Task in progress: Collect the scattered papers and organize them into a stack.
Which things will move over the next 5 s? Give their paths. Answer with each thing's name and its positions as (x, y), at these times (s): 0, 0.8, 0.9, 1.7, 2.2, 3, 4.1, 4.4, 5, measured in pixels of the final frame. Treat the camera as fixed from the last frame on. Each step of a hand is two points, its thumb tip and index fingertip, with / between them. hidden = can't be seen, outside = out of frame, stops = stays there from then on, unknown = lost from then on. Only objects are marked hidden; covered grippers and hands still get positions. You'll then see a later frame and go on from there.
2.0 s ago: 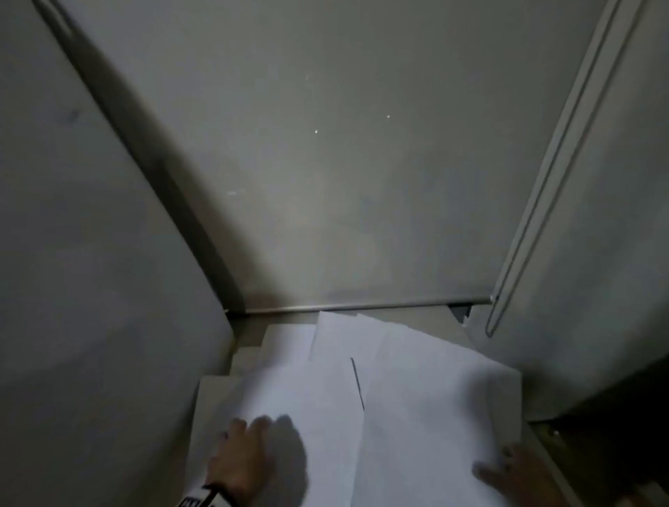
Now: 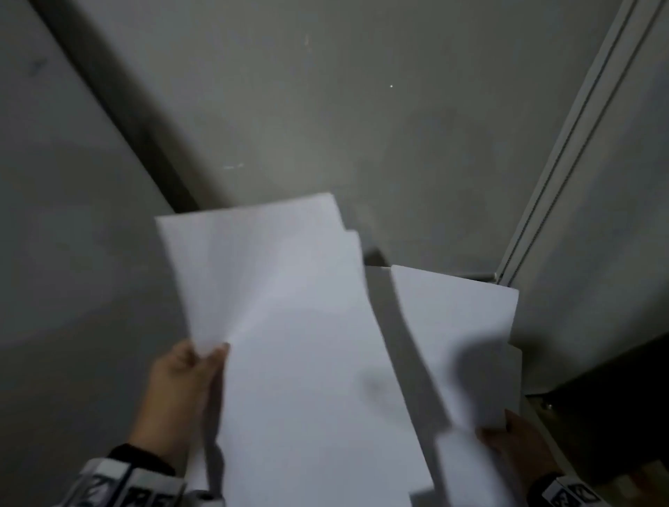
stack of white paper: (455, 366) (394, 351) (391, 351) (383, 328) (376, 353) (412, 320) (483, 328) (484, 350) (446, 354)
white paper sheets: (293, 454) (293, 454) (293, 454) (293, 454) (293, 454) (293, 454) (321, 388) (332, 389) (298, 399)
left hand: (234, 348)/(239, 354) (332, 361)/(296, 307) (341, 362)/(327, 339) (327, 360)/(317, 333) (326, 372)/(319, 340) (283, 416)/(261, 369) (276, 355)/(274, 370) (323, 375)/(319, 369) (241, 410)/(236, 403)
right hand: (470, 432)/(477, 420) (463, 397)/(459, 383) (455, 391)/(445, 379) (428, 385)/(436, 352) (412, 379)/(420, 362) (428, 360)/(428, 360) (504, 365)/(499, 375) (499, 376)/(508, 367) (474, 371)/(471, 366)

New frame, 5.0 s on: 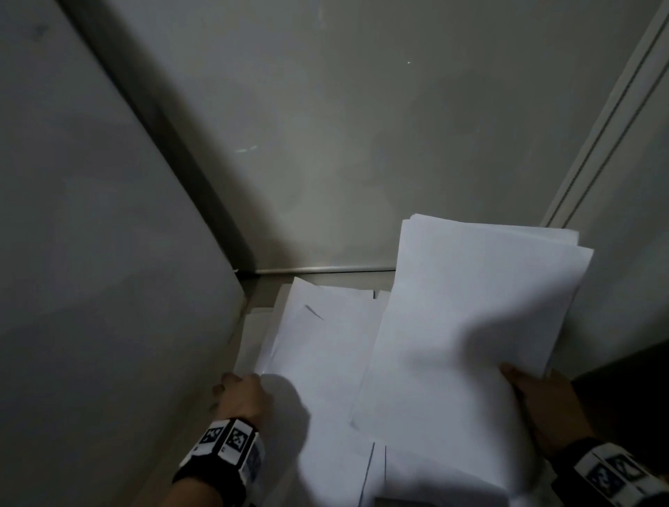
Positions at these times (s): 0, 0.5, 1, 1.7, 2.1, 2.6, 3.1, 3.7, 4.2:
stack of white paper: (470, 345) (485, 351) (468, 350) (430, 355) (503, 356) (484, 355) (469, 353) (457, 328) (446, 340)
white paper sheets: (319, 387) (316, 391) (272, 341) hidden hidden hidden hidden hidden hidden
white paper sheets: (254, 340) (254, 340) (254, 340) (254, 340) (267, 381) (266, 384) (358, 337) hidden hidden
left hand: (262, 394)/(256, 386) (254, 398)/(244, 360) (180, 345)/(180, 368) (344, 352)/(353, 354) (278, 420)/(222, 383) (225, 396)/(226, 380) (300, 367)/(300, 370) (375, 361)/(374, 330) (400, 379)/(397, 350)
right hand: (501, 364)/(498, 359) (516, 370)/(520, 370) (499, 364)/(496, 353) (465, 380)/(467, 363) (550, 393)/(536, 357) (537, 376)/(527, 362) (484, 376)/(482, 362) (493, 353)/(501, 359) (480, 387)/(492, 393)

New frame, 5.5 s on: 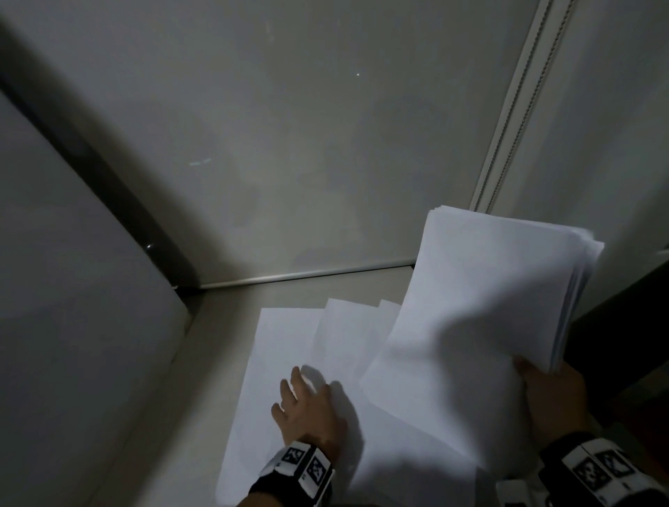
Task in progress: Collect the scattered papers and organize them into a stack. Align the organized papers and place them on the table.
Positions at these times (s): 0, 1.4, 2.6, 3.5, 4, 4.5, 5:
stack of white paper: (486, 329) (420, 337) (320, 356) (310, 348) (304, 343) (304, 371) (302, 375)
white paper sheets: (334, 402) (303, 406) hidden hidden hidden hidden hidden
left hand: (343, 414)/(326, 378) (255, 427)/(240, 412) (223, 399)/(256, 370) (267, 417)/(263, 365) (246, 363)/(245, 320) (218, 310)/(225, 301) (239, 358)/(223, 279)
right hand: (513, 356)/(521, 346) (457, 350)/(456, 342) (379, 340)/(384, 302) (344, 367)/(358, 346) (354, 335)/(364, 320) (377, 296)/(366, 279) (379, 293)/(388, 262)

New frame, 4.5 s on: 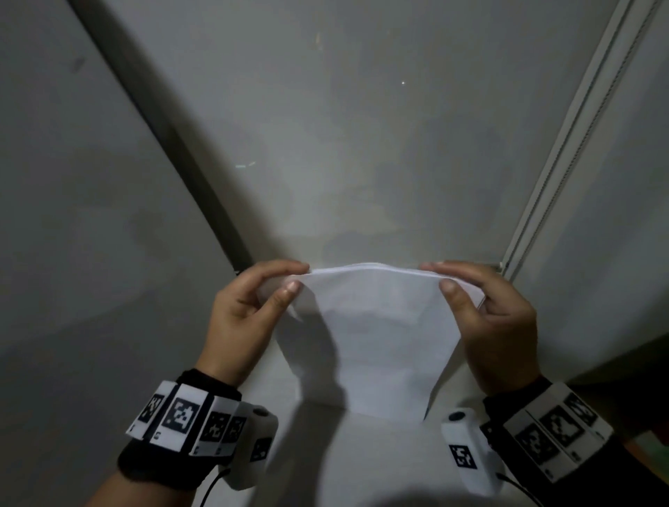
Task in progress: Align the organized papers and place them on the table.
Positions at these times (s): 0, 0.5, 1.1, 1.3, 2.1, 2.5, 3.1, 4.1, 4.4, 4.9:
stack of white paper: (371, 340) (368, 345) (370, 311) (367, 340) (369, 342) (366, 350) (377, 313) (355, 320) (360, 335) (347, 363)
left hand: (297, 283)/(310, 272) (313, 325)/(300, 258) (316, 305)/(320, 307) (327, 349)/(334, 345) (313, 301)/(304, 266) (310, 293)/(318, 285) (324, 320)/(328, 326) (274, 336)/(284, 316) (267, 340)/(269, 321) (267, 354)/(267, 328)
right hand: (440, 281)/(431, 264) (441, 279)/(455, 248) (416, 322)/(420, 309) (397, 351)/(403, 337) (427, 297)/(459, 245) (433, 294)/(425, 279) (414, 331)/(418, 320) (437, 339)/(439, 327) (452, 338)/(466, 330) (440, 353)/(440, 322)

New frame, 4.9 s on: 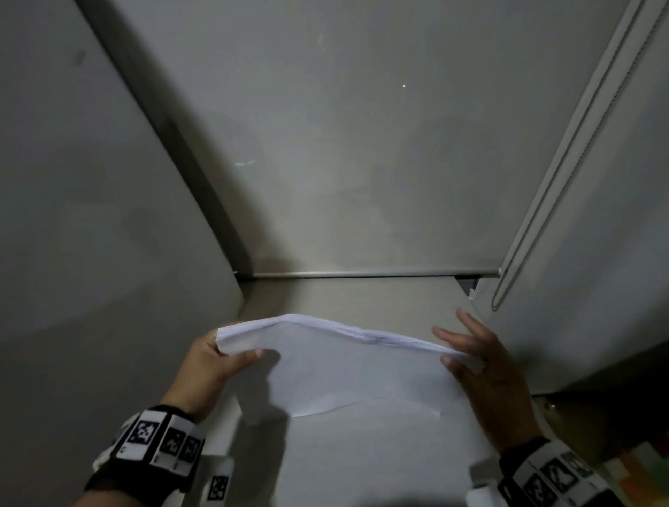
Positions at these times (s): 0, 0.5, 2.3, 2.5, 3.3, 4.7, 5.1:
stack of white paper: (345, 368) (346, 369) (374, 327) (409, 303) (365, 357) stops
left hand: (264, 357)/(264, 331) (256, 338)/(261, 333) (305, 370)/(306, 348) (294, 364)/(299, 341) (306, 321)/(302, 304) (323, 390)/(318, 358) (315, 363)/(316, 369)
right hand: (439, 360)/(440, 328) (448, 354)/(438, 347) (445, 319)/(442, 319) (457, 313)/(462, 306) (447, 311)/(474, 266) (448, 305)/(442, 292) (443, 299)/(482, 242)

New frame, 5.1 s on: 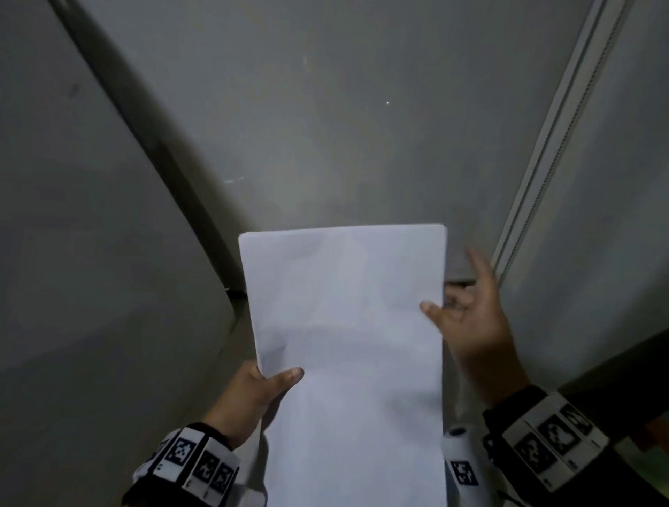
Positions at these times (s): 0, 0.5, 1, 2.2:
stack of white paper: (350, 366) (349, 368) (369, 371) (378, 352)
left hand: (304, 373)/(305, 379) (298, 360)/(309, 349) (308, 388)/(311, 397) (336, 364)/(326, 358)
right hand: (423, 304)/(456, 249) (406, 394)/(406, 369) (418, 388)/(408, 376) (423, 350)/(432, 355)

